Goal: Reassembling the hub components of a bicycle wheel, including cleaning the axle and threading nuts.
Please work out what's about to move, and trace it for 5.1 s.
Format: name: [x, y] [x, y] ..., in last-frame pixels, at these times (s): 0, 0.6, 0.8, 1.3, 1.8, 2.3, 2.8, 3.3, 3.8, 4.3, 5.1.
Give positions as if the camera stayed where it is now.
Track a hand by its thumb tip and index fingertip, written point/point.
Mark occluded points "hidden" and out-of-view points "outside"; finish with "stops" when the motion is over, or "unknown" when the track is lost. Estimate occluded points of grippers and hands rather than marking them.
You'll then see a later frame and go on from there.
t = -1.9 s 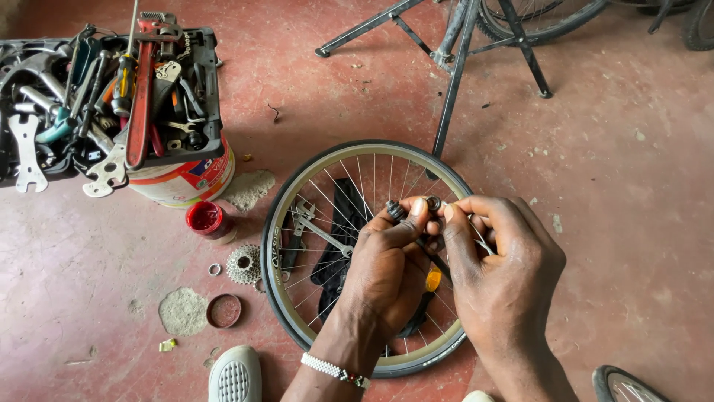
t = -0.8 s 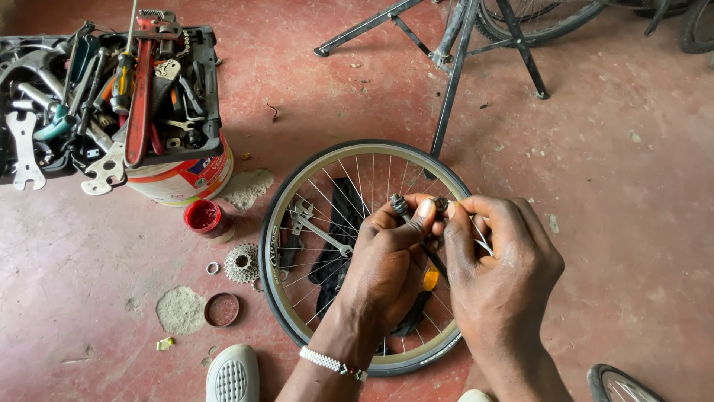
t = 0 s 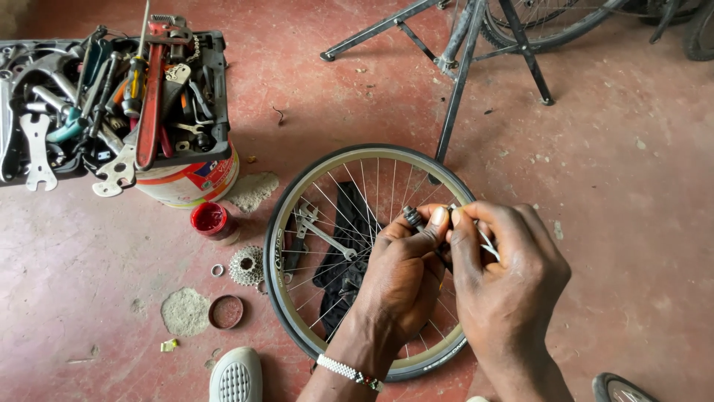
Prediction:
steel hub axle: [432, 240] [430, 242] [429, 241] [430, 250] [425, 225] [423, 258] [367, 237] [355, 229] [371, 226] [375, 234] [384, 259]
small dark cone nut: [451, 210] [445, 210] [443, 207] [432, 203] [438, 212] [445, 221] [427, 221] [412, 221] [398, 221] hidden hidden
black cloth rag: [346, 255] [346, 255] [346, 255] [346, 255] [346, 255] [346, 255] [346, 255] [372, 304] [334, 276] [376, 319] [393, 322]
thin bent metal pick: [486, 243] [476, 240] [475, 237] [462, 248] [459, 254] [445, 255] [367, 313] hidden hidden hidden hidden
left hand: [441, 218]/[446, 213] [430, 211]/[436, 212] [429, 207]/[436, 210] [418, 211]/[427, 203] [461, 226]/[463, 218] [440, 225]/[442, 211] [375, 233]/[370, 236] [376, 226]/[372, 230] [395, 220]/[395, 214] [412, 233]/[406, 216] [379, 204]/[397, 198]
right hand: [464, 226]/[467, 213] [455, 226]/[454, 215] [457, 222]/[456, 214] [473, 212]/[466, 213] [472, 211]/[471, 203] [460, 219]/[458, 209] [370, 298]/[371, 300] [366, 282]/[369, 280] [386, 201]/[378, 224] [391, 227]/[389, 223] [434, 236]/[429, 245]

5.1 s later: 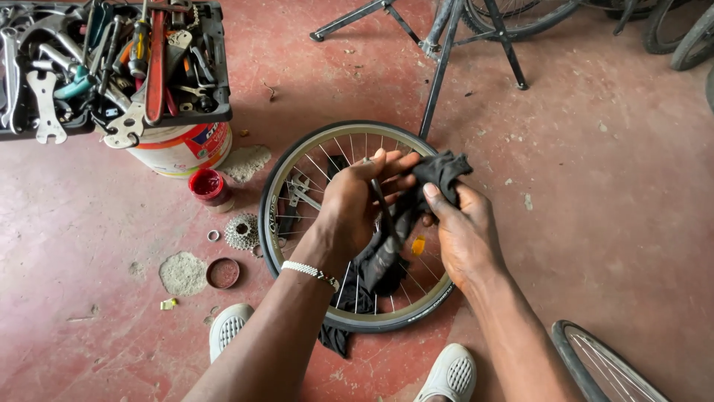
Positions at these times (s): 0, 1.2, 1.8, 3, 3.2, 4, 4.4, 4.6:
bicycle wheel with gold rim: [361, 227] [361, 227] [361, 227] [367, 208] [359, 213] [368, 230] [365, 228] [359, 226]
steel hub axle: [383, 203] [400, 200] [317, 233] hidden hidden hidden hidden hidden
black cloth rag: [396, 226] [412, 230] [362, 257] [359, 239] stops
left hand: [380, 154]/[395, 151] [422, 192]/[417, 198] [318, 174]/[326, 189] [307, 233]/[312, 245] [308, 231]/[314, 244] [306, 235]/[314, 250] [303, 238]/[310, 253] [303, 240]/[310, 254]
right hand: [426, 182]/[421, 190] [413, 191]/[418, 211] [391, 220]/[398, 230] unknown

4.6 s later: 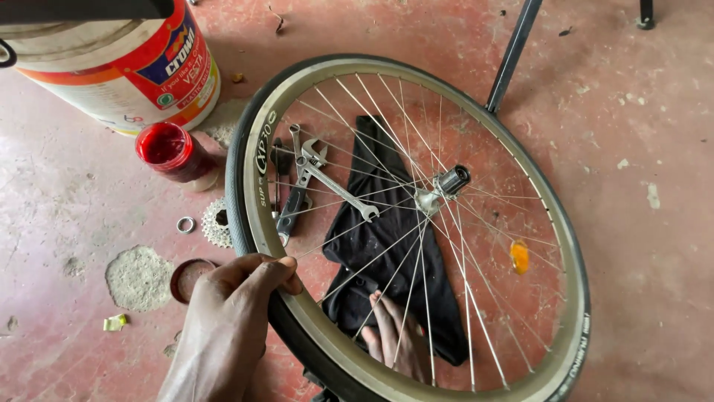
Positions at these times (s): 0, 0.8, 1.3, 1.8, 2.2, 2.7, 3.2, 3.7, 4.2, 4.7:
steel hub axle: hidden hidden hidden hidden hidden hidden [326, 332] [359, 327] [360, 325] [365, 305]
small dark cone nut: hidden hidden [366, 292] [379, 293] [393, 295] [419, 297] [412, 300] [413, 292] [416, 294] [419, 295]
left hand: [280, 262]/[296, 295] [291, 266]/[305, 301] [289, 268]/[305, 303] [286, 271]/[303, 304] [278, 281]/[288, 312] [274, 280]/[267, 296] [329, 290]/[348, 255] [393, 306]/[400, 286] [396, 308]/[398, 282] [403, 307]/[410, 301]
right hand: [367, 332]/[366, 300] [350, 306]/[343, 278] [350, 321]/[343, 299] unknown

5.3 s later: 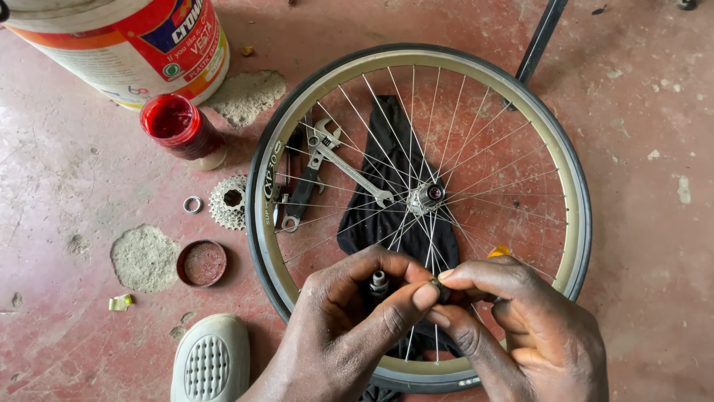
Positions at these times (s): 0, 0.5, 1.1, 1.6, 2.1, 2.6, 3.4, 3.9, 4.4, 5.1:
steel hub axle: [379, 296] [388, 315] [408, 315] [406, 303] [392, 298] [385, 274] [388, 297] [399, 307] [440, 260] [473, 214]
small dark cone nut: [438, 290] [437, 287] [446, 273] [442, 248] [440, 254] [437, 259] [438, 250] [460, 279] hidden hidden
left hand: [424, 297]/[428, 296] [417, 286]/[426, 275] [427, 269]/[438, 268] [415, 246]/[439, 246] [425, 262]/[433, 251] [427, 272]/[435, 253] [405, 259]/[421, 242] [426, 305]/[439, 257] [409, 288]/[419, 292] [367, 274]/[377, 280]
right hand: [443, 318]/[450, 283] [428, 307]/[440, 277] [442, 290]/[446, 256] [440, 270]/[455, 239] [440, 284]/[458, 242] [455, 280]/[458, 275] [462, 262]/[442, 236] [411, 284]/[413, 274] [479, 247]/[463, 232] [518, 207]/[507, 191]

